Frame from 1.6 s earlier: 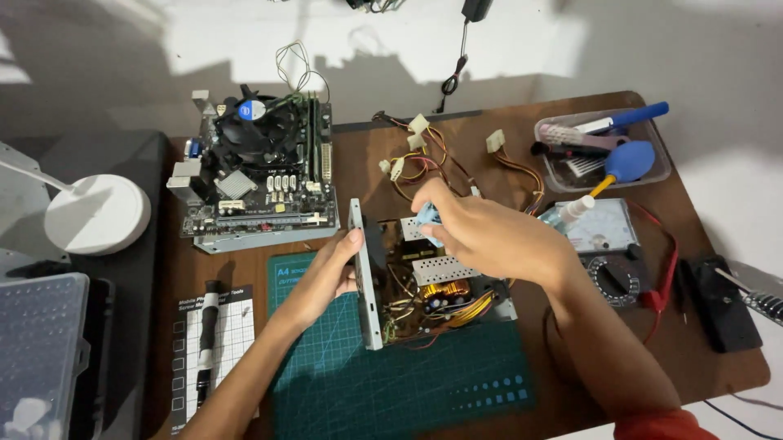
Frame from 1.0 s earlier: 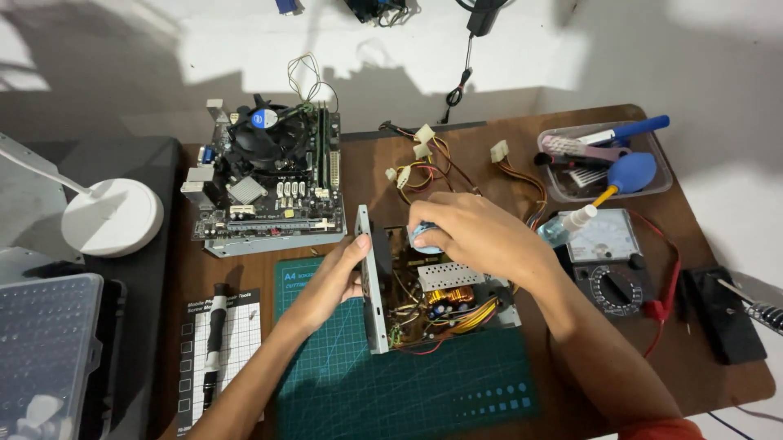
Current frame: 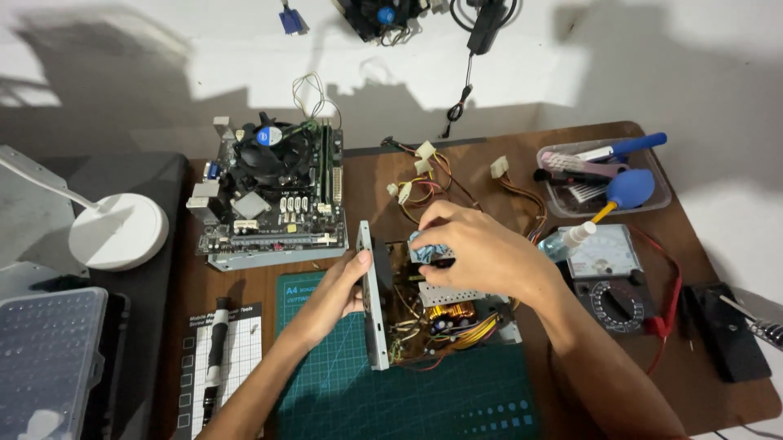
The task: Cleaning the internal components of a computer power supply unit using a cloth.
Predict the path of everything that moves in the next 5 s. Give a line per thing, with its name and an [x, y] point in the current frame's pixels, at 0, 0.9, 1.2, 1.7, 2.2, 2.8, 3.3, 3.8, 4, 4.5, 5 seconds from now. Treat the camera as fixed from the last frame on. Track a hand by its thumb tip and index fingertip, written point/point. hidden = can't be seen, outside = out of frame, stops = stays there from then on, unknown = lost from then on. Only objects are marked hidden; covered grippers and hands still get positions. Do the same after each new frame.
left hand: [373, 246]/[369, 251] [373, 248]/[370, 251] [372, 247]/[370, 251] [375, 245]/[375, 249] [375, 245]/[372, 249] [373, 245]/[369, 251] [369, 255]/[392, 262] [370, 256]/[392, 259] [369, 256]/[390, 263] [370, 252]/[369, 253] [371, 249]/[369, 251]
right hand: [425, 267]/[418, 254] [431, 250]/[423, 245] [427, 243]/[405, 243] [422, 236]/[419, 245] [441, 253]/[423, 240] [434, 245]/[422, 238] [433, 241]/[402, 245] [424, 256]/[413, 252] [430, 251]/[402, 222] [422, 245]/[412, 235] [436, 252]/[420, 250]

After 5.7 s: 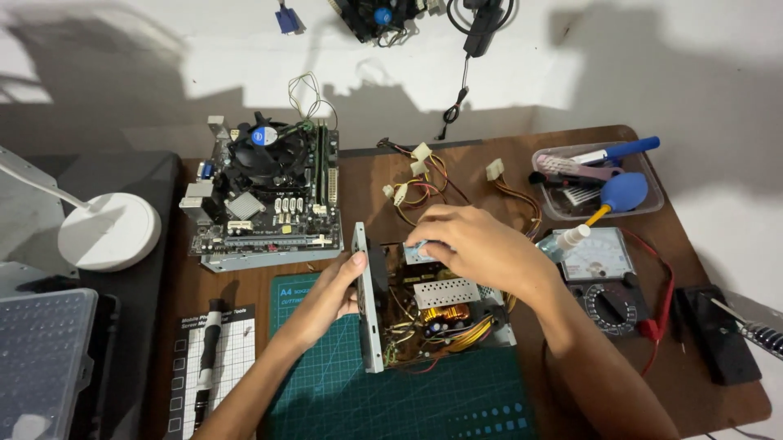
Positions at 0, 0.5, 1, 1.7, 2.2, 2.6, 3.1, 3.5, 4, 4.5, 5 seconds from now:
light blue cleaning cloth: [422, 249] [418, 251] [415, 246] [420, 252] [415, 235] [421, 242] [427, 242] [427, 245] [423, 237] [418, 245] [420, 252]
right hand: [429, 246]/[415, 250] [416, 238]/[407, 243] [418, 251]/[397, 229] [431, 258]/[411, 245] [419, 250]/[409, 220] [423, 248]/[414, 233] [430, 265]/[418, 248] [428, 254]/[415, 238] [425, 249]/[410, 232] [434, 248]/[407, 231] [418, 253]/[409, 248]

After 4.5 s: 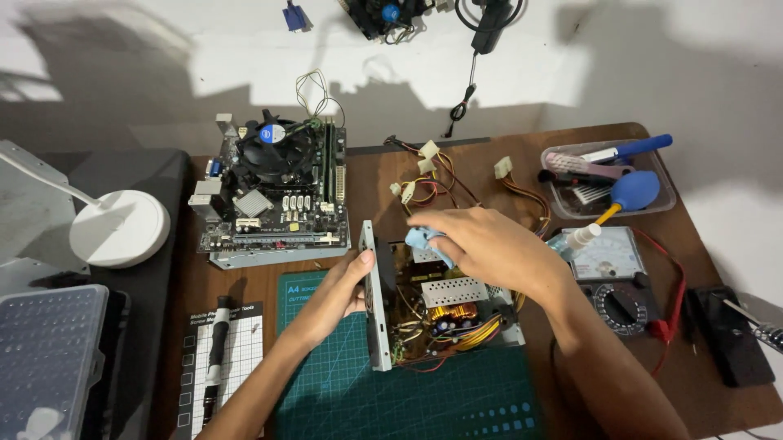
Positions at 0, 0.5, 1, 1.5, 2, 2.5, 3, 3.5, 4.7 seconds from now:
left hand: [376, 248]/[371, 251] [377, 247]/[377, 251] [377, 246]/[375, 252] [379, 244]/[375, 249] [374, 249]/[374, 251] [375, 245]/[367, 250] [376, 246]/[373, 248] [370, 256]/[390, 273] [371, 255]/[393, 264]
right hand: [442, 245]/[414, 228] [426, 251]/[416, 245] [433, 245]/[415, 249] [420, 274]/[404, 230] [437, 241]/[424, 238] [442, 255]/[429, 250] [434, 268]/[419, 254] [441, 253]/[425, 246] [435, 269]/[420, 257]

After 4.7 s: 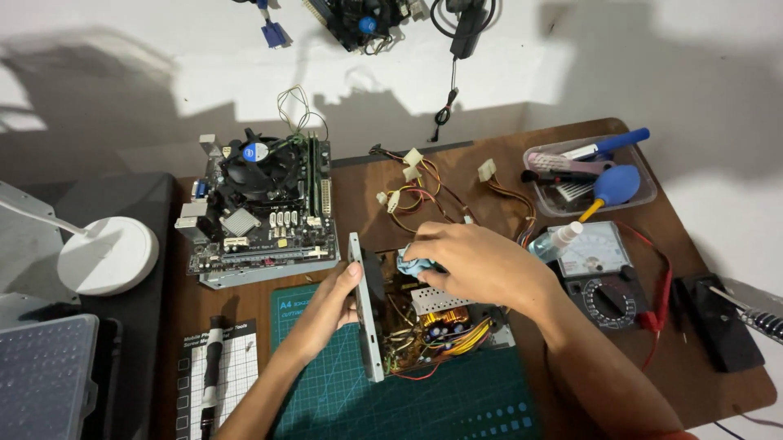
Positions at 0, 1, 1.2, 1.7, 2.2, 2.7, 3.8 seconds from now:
left hand: [359, 266]/[383, 273] [364, 259]/[363, 261] [365, 256]/[366, 259] [363, 259]/[367, 260] [364, 260]/[363, 261] [361, 265]/[384, 267] [360, 263]/[369, 266]
right hand: [424, 276]/[409, 265] [427, 262]/[412, 262] [418, 274]/[410, 264] [431, 259]/[404, 247] [433, 263]/[420, 254] [420, 257]/[401, 246] [419, 272]/[415, 259]

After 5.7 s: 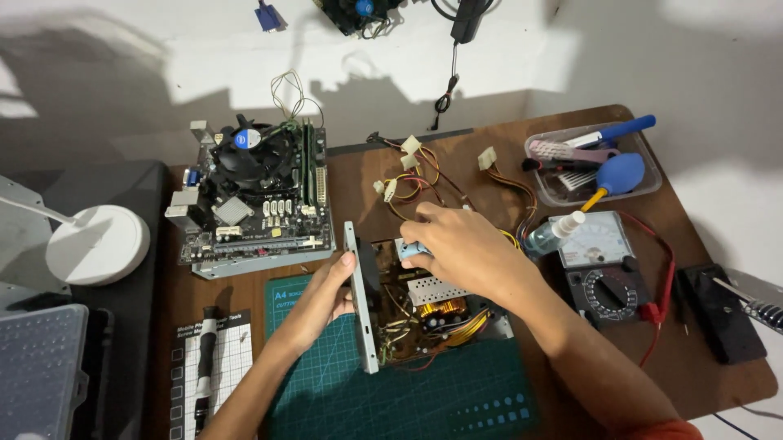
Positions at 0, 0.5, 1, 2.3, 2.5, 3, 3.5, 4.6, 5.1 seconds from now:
light blue cleaning cloth: [411, 249] [410, 248] [418, 247] [411, 250] [410, 250] [410, 250] [409, 250] [413, 245] [433, 249]
right hand: [414, 258]/[408, 243] [415, 257]/[411, 246] [416, 256]/[413, 250] [434, 240]/[407, 249] [434, 243]/[404, 249] [433, 242]/[394, 244] [429, 243]/[392, 243] [427, 246]/[413, 250] [443, 254]/[433, 255]

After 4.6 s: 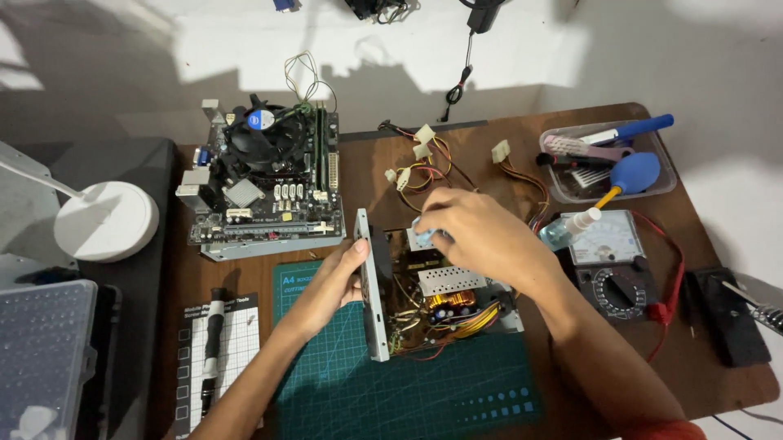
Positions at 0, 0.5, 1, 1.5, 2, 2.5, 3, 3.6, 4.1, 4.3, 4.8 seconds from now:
light blue cleaning cloth: [423, 236] [444, 241] [440, 255] [455, 277] [420, 252] [397, 248] [377, 257] [381, 260] [378, 262] [380, 264] [384, 266]
left hand: [365, 241]/[373, 245] [364, 240]/[367, 244] [368, 236]/[366, 240] [363, 240]/[363, 240] [374, 235]/[369, 246] [369, 240]/[331, 221] [389, 258]/[386, 227] [381, 270]/[380, 242] [374, 268]/[377, 242] [377, 269]/[380, 238] [380, 274]/[383, 243]
right hand: [438, 237]/[423, 241] [453, 246]/[443, 247] [446, 265]/[436, 268] [454, 293]/[448, 292] [419, 263]/[400, 254] [389, 251]/[395, 233] [376, 261]/[378, 249] [446, 210]/[472, 203] [452, 206]/[455, 215] [448, 198]/[454, 202] [458, 214]/[442, 206]

